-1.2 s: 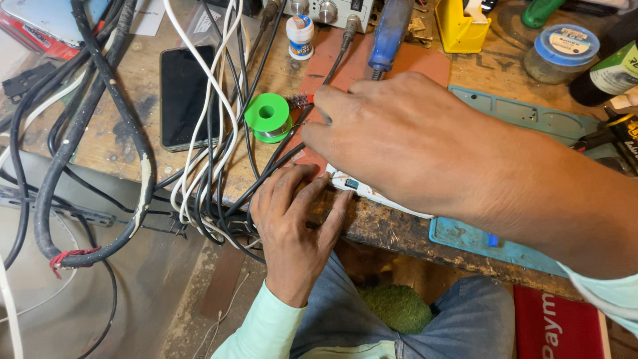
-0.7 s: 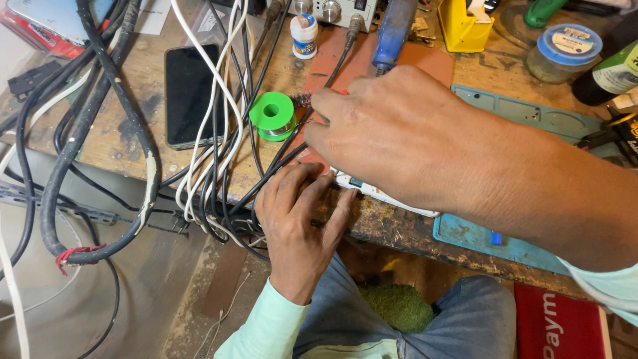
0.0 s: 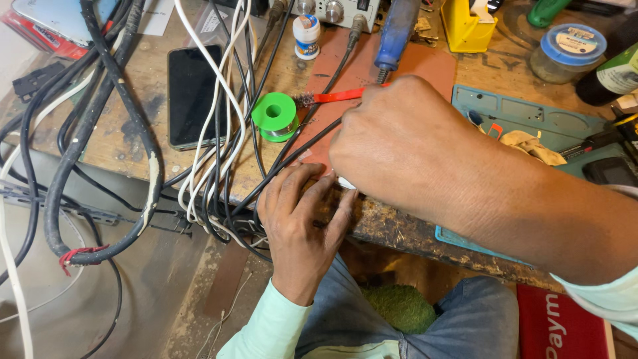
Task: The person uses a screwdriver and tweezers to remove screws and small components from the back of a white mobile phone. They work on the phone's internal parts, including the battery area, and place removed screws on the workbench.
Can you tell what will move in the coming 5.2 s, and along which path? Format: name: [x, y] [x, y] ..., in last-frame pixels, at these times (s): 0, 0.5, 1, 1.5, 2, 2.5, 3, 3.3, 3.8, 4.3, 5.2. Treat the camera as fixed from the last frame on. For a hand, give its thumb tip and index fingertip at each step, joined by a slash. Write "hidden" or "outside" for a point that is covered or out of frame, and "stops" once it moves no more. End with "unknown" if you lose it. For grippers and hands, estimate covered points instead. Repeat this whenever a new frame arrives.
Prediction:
small green and white screwdriver: hidden hidden [330, 171] [299, 181] [290, 161] [291, 159] [295, 156] [472, 57] [498, 101] [493, 106] [345, 118]
left hand: [352, 196]/[331, 176] [350, 196]/[331, 176] [348, 200]/[319, 173] [348, 207]/[308, 167] [348, 209]/[313, 169] [347, 209]/[323, 178] [343, 207]/[324, 180] [350, 198]/[327, 174] [351, 196]/[328, 174] [351, 197]/[327, 175] [352, 199]/[335, 172]
right hand: [367, 158]/[363, 149] [360, 157]/[354, 152] [354, 187]/[355, 160] [337, 191]/[326, 162] [335, 191]/[316, 145] [336, 186]/[315, 140] [334, 192]/[329, 145] [454, 129]/[480, 90] [485, 145]/[512, 117] [482, 145]/[508, 114] [365, 144]/[375, 115]

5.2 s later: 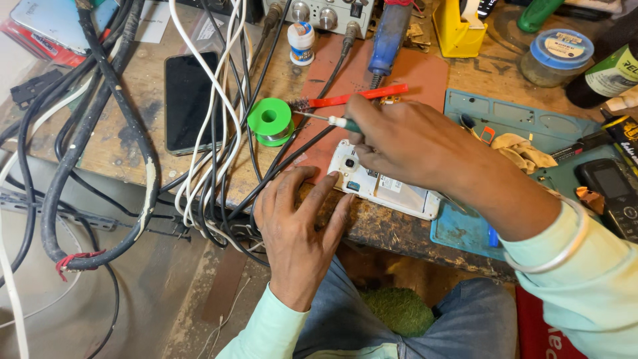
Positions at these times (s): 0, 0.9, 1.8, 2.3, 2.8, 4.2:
white mobile phone with open back: [385, 183] [385, 183] [385, 183] [385, 183] [385, 183] [402, 160]
small green and white screwdriver: [340, 123] [310, 124] [491, 107] [451, 177] [549, 121] [440, 279]
metal tweezers: [430, 185] [430, 185] [430, 185] [429, 182] [506, 143] [498, 146]
left hand: [348, 202]/[330, 176] [350, 202]/[332, 177] [348, 202]/[331, 176] [347, 203]/[330, 177] [346, 204]/[330, 176] [323, 202]/[316, 157]
right hand: [360, 147]/[369, 119] [348, 151]/[336, 110] [478, 146]/[506, 123] [434, 206]/[458, 166] [520, 155]/[559, 140] [411, 217]/[447, 243]

